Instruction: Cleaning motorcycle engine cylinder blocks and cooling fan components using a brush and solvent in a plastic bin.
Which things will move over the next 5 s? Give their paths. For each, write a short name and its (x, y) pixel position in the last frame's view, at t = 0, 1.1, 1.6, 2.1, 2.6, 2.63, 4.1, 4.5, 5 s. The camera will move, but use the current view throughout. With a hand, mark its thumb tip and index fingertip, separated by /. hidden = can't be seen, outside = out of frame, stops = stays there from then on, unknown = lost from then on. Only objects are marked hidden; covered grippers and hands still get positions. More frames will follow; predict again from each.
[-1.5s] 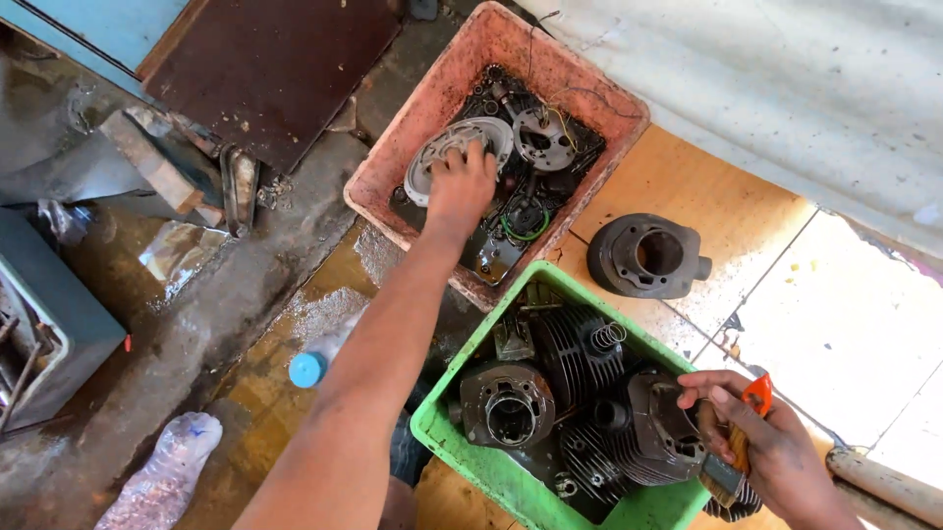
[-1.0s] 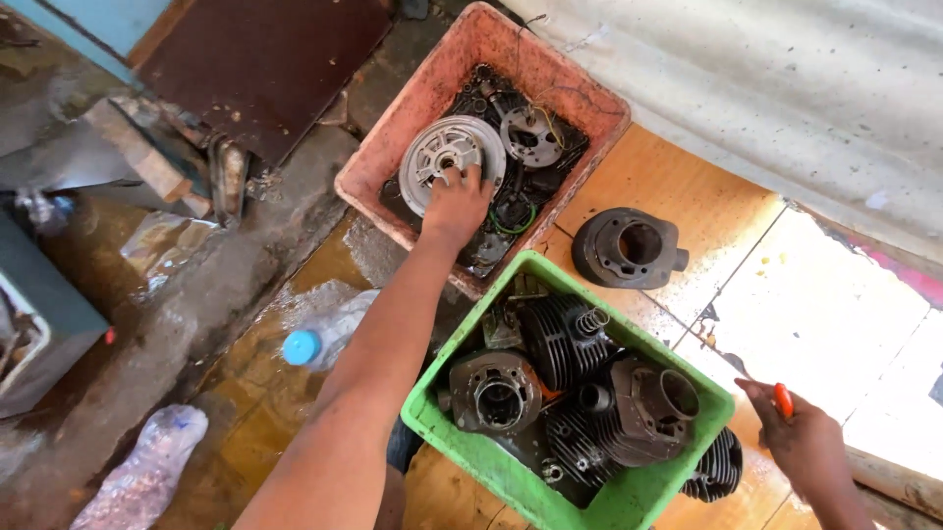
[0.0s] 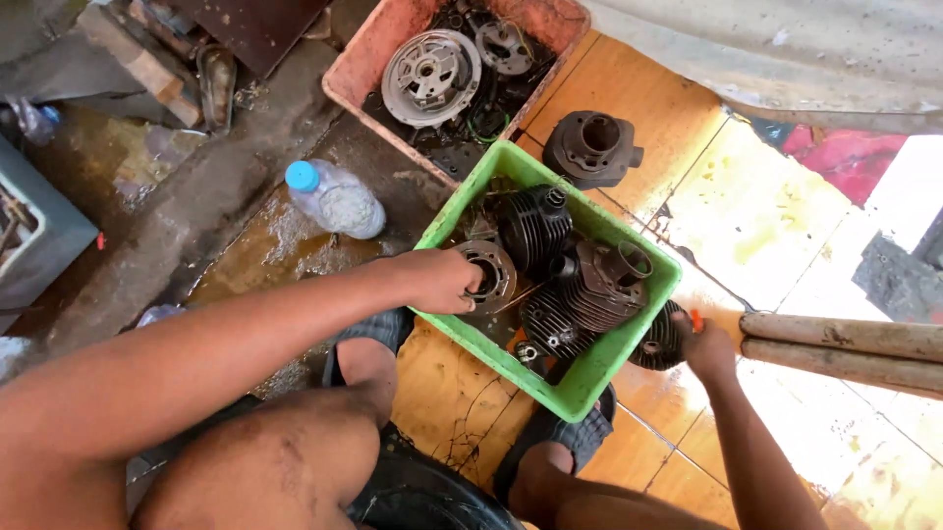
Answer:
orange-tipped wooden brush: (695, 322) (660, 350) (684, 344) (671, 360) (673, 366) (674, 367) (690, 373) (693, 377) (653, 331)
black finned cylinder head: (662, 337) (662, 337) (641, 375) (642, 396) (633, 398) (633, 399) (644, 410) (645, 418) (632, 418)
left hand: (471, 303)/(469, 291) (640, 358)/(649, 353) (668, 353)/(656, 345) (665, 362)/(644, 355) (669, 368)/(652, 359) (670, 367)/(653, 359) (681, 372)/(671, 368) (683, 380)/(669, 373) (673, 341)/(656, 345)
right hand: (668, 318)/(689, 333) (680, 367)/(697, 348) (668, 357)/(671, 353) (672, 418)/(671, 414) (663, 416)/(664, 408) (664, 415)/(663, 408) (648, 408)/(670, 396) (663, 424)/(661, 406) (681, 428)/(649, 402)

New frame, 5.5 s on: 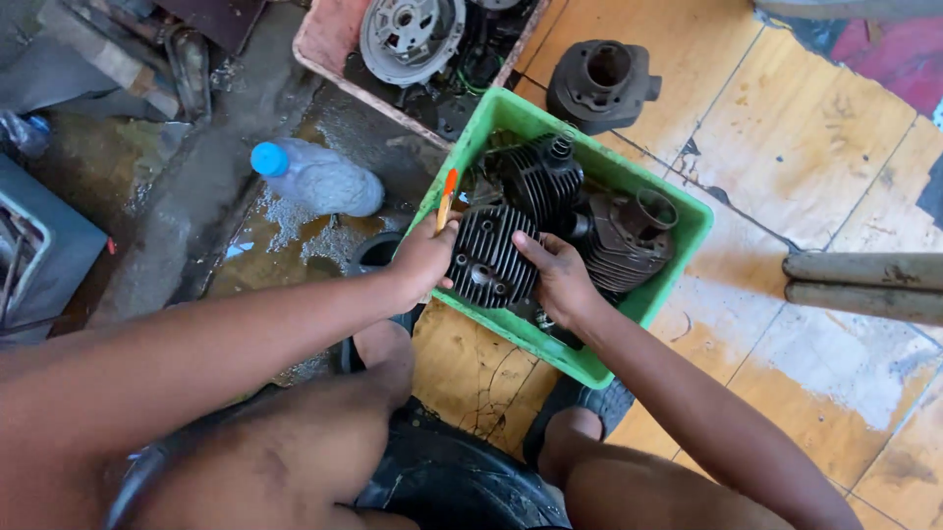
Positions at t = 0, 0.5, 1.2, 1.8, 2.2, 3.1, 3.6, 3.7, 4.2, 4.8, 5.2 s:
orange-tipped wooden brush: (441, 221) (429, 208) (434, 221) (451, 221) (466, 220) (452, 240) (438, 241) (435, 242) (436, 216) (433, 223) (428, 227)
black finned cylinder head: (492, 256) (474, 241) (490, 243) (502, 241) (520, 246) (498, 267) (498, 246) (492, 246) (483, 248) stops
clear plastic bottle with blue cap: (321, 178) (321, 178) (321, 178) (321, 178) (321, 178) (321, 201) (324, 90) (359, 74) (673, 300) (696, 285) (684, 284)
left hand: (454, 224)/(460, 222) (441, 213)/(447, 217) (439, 237)/(441, 240) (461, 232)/(460, 243) (473, 235)/(474, 247) (454, 243)/(455, 249) (444, 246)/(452, 252) (442, 248)/(449, 253) (441, 230)/(447, 232) (454, 226)/(451, 237) (450, 227)/(448, 246)
right hand: (515, 234)/(516, 240) (484, 233)/(515, 223) (592, 460)/(604, 428) unknown

